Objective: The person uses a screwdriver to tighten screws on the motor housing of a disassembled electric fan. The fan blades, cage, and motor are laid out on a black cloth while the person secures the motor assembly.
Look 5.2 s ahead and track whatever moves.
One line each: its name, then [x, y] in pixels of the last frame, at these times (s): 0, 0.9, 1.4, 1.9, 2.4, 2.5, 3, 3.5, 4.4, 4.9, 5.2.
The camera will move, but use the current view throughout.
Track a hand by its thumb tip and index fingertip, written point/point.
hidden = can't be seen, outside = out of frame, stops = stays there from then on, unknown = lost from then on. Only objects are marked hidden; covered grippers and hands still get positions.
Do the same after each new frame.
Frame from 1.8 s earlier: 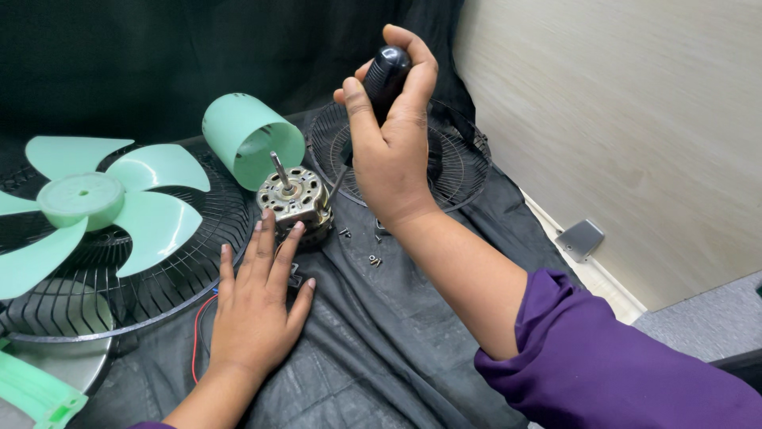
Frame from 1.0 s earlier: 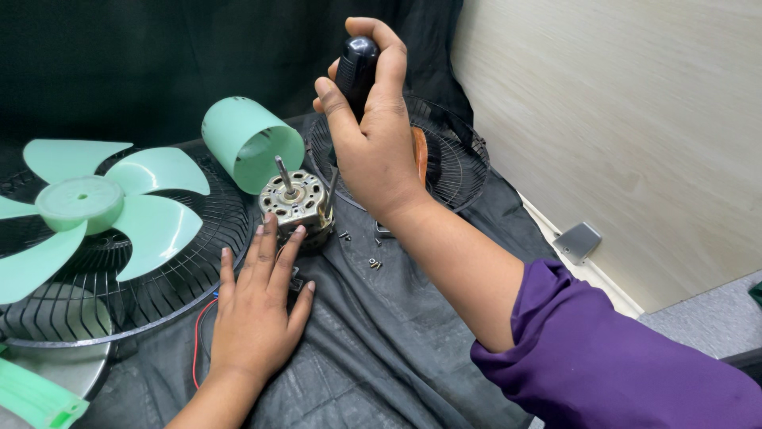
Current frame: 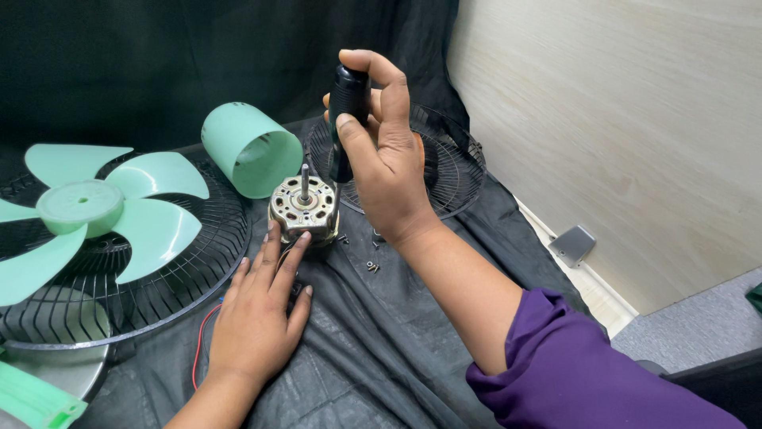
black-handled screwdriver: [343, 149] [323, 161] [314, 161] [331, 155] [311, 155] [302, 152] [297, 152] [310, 156] [305, 151] stops
left hand: [309, 291]/[302, 234] [308, 293]/[302, 234] [305, 295]/[302, 234] [290, 288]/[289, 234] [330, 292]/[331, 267] [326, 278]/[340, 274] [272, 241]/[293, 240] [302, 246]/[313, 241] [291, 250]/[312, 246] [266, 230]/[302, 244] [264, 226]/[303, 240]
right hand: [339, 114]/[351, 59] [324, 107]/[312, 71] [321, 105]/[295, 70] [319, 94]/[325, 65] [281, 135]/[291, 96] [269, 129]/[277, 99] [279, 109]/[280, 78] [289, 118]/[302, 80] [269, 145]/[301, 75] [276, 155]/[308, 74] [276, 157]/[307, 74]

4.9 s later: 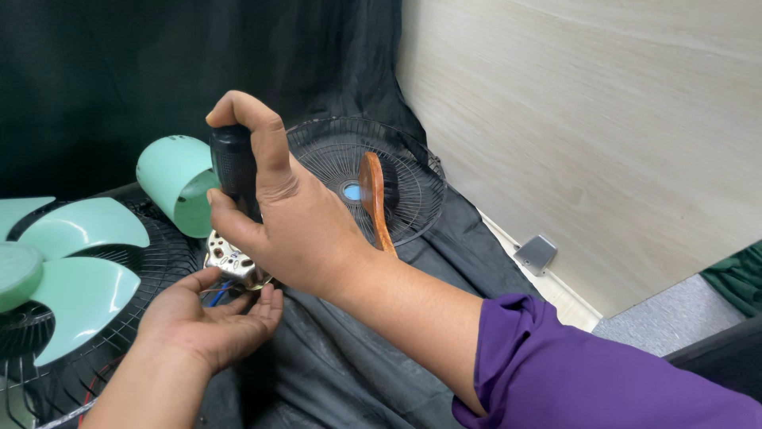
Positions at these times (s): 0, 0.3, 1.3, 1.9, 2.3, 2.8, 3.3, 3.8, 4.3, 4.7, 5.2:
left hand: [220, 274]/[264, 282] [218, 270]/[263, 278] [191, 281]/[239, 284] [196, 278]/[243, 280] [201, 275]/[241, 277] [188, 281]/[233, 286] [191, 281]/[233, 284] [200, 285]/[243, 287] [197, 287]/[242, 288] [191, 288]/[247, 291] [261, 297]/[266, 286]
right hand: [211, 204]/[235, 116] [212, 205]/[234, 116] [210, 203]/[231, 114] [209, 199]/[234, 112] [213, 197]/[239, 111] [217, 195]/[248, 111] [212, 193]/[243, 112] [214, 192]/[242, 107] [215, 195]/[237, 103] [213, 189]/[235, 97] [220, 182]/[217, 90]

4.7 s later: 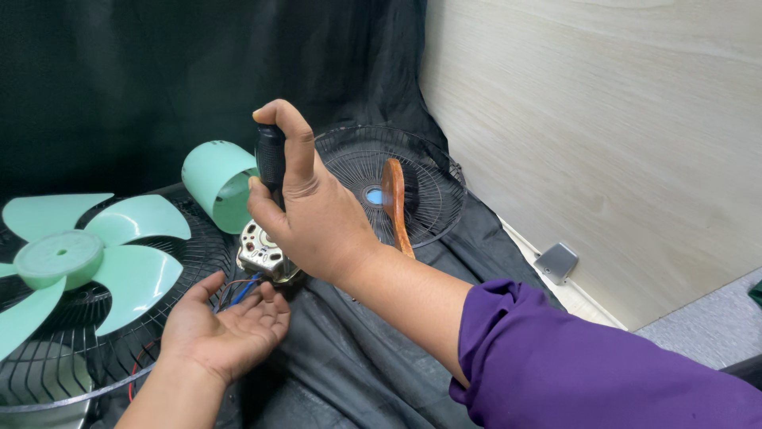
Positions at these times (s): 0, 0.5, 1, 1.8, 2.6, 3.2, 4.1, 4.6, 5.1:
black-handled screwdriver: [275, 188] [273, 185] [271, 203] [276, 204] [284, 200] stops
metal fan motor with wires: [265, 254] [272, 245] [272, 248] [275, 247] [276, 247] stops
left hand: [222, 275]/[271, 282] [282, 289]/[287, 279] [295, 280]/[281, 283] [294, 282]/[286, 283] [297, 281]/[292, 283] [298, 282]/[292, 282] [301, 282]/[294, 282] [300, 282]/[296, 282] [300, 283]/[285, 282]
right hand: [248, 183]/[270, 104] [253, 177]/[255, 98] [237, 150]/[250, 115] [240, 130]/[239, 118] [273, 138]/[252, 111] [259, 146]/[263, 119] [256, 150]/[264, 119] [267, 144]/[266, 127] [264, 141]/[256, 104]

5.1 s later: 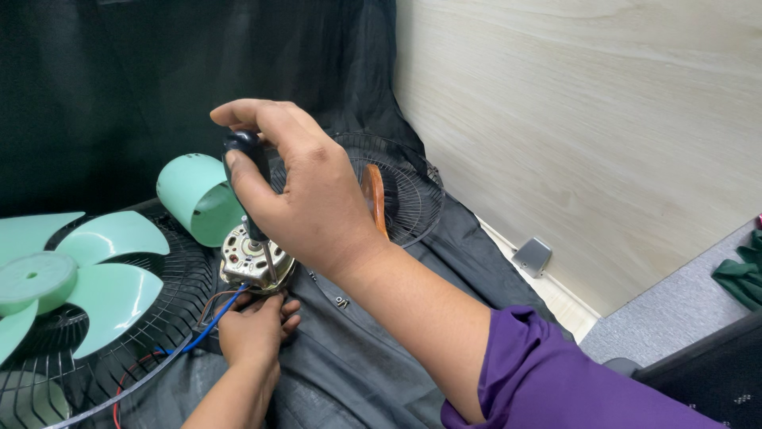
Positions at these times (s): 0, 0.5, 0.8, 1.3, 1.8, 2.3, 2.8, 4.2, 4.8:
right hand: [227, 152]/[218, 115] [228, 152]/[217, 130] [227, 155]/[233, 138] [206, 155]/[213, 135] [220, 154]/[215, 131] [208, 156]/[204, 122] [224, 149]/[206, 115] [229, 161]/[228, 146] [211, 140]/[212, 126]

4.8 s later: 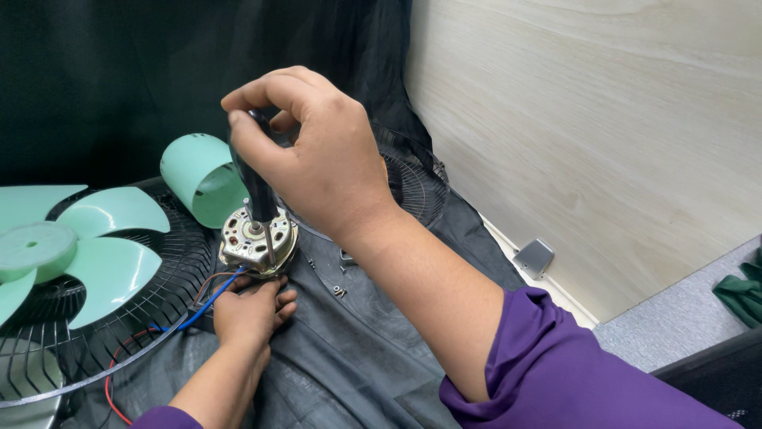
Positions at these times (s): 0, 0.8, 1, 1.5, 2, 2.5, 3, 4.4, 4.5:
left hand: [277, 279]/[264, 273] [275, 279]/[261, 274] [275, 278]/[262, 273] [274, 280]/[260, 274] [279, 280]/[268, 275] [280, 281]/[263, 276] [281, 282]/[271, 278] [284, 283]/[284, 298] [284, 280]/[284, 293]
right hand: [225, 114]/[226, 100] [231, 129]/[238, 117] [236, 115]/[231, 90] [247, 119]/[225, 102] [224, 127]/[220, 107] [225, 138]/[226, 113] [223, 129]/[226, 119] [220, 132]/[220, 112] [218, 176]/[221, 98]

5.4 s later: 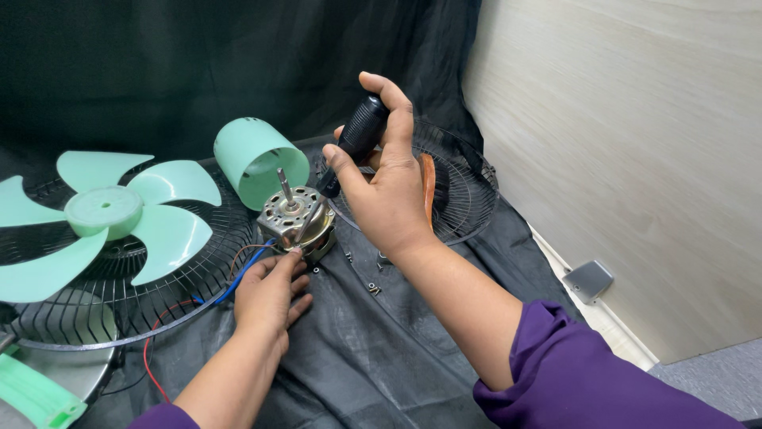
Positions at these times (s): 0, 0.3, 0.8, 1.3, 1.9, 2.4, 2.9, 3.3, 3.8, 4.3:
black-handled screwdriver: [342, 162] [359, 173] [375, 194] [379, 198] [401, 184] [413, 195] [413, 199] [412, 199] [406, 163] [364, 166]
metal fan motor with wires: [296, 223] [299, 223] [306, 217] [306, 217] [306, 217] [319, 225] [313, 229] [303, 224] [304, 217] [305, 217]
long silver bolt: hidden hidden hidden [295, 231] [320, 282] stops
left hand: [296, 252]/[295, 259] [295, 255]/[295, 261] [302, 257]/[295, 265] [312, 237]/[297, 220] [325, 247]/[306, 228] [322, 197]/[290, 168] [314, 200]/[304, 195] [300, 202]/[303, 191] [315, 240]/[301, 179] [305, 256]/[296, 176]
right hand: [327, 153]/[367, 83] [356, 148]/[401, 92] [397, 166]/[439, 137] [407, 172]/[444, 157] [429, 160]/[472, 149] [444, 179]/[488, 175] [443, 183]/[484, 176] [442, 183]/[484, 176] [431, 138]/[487, 108] [352, 149]/[393, 84]

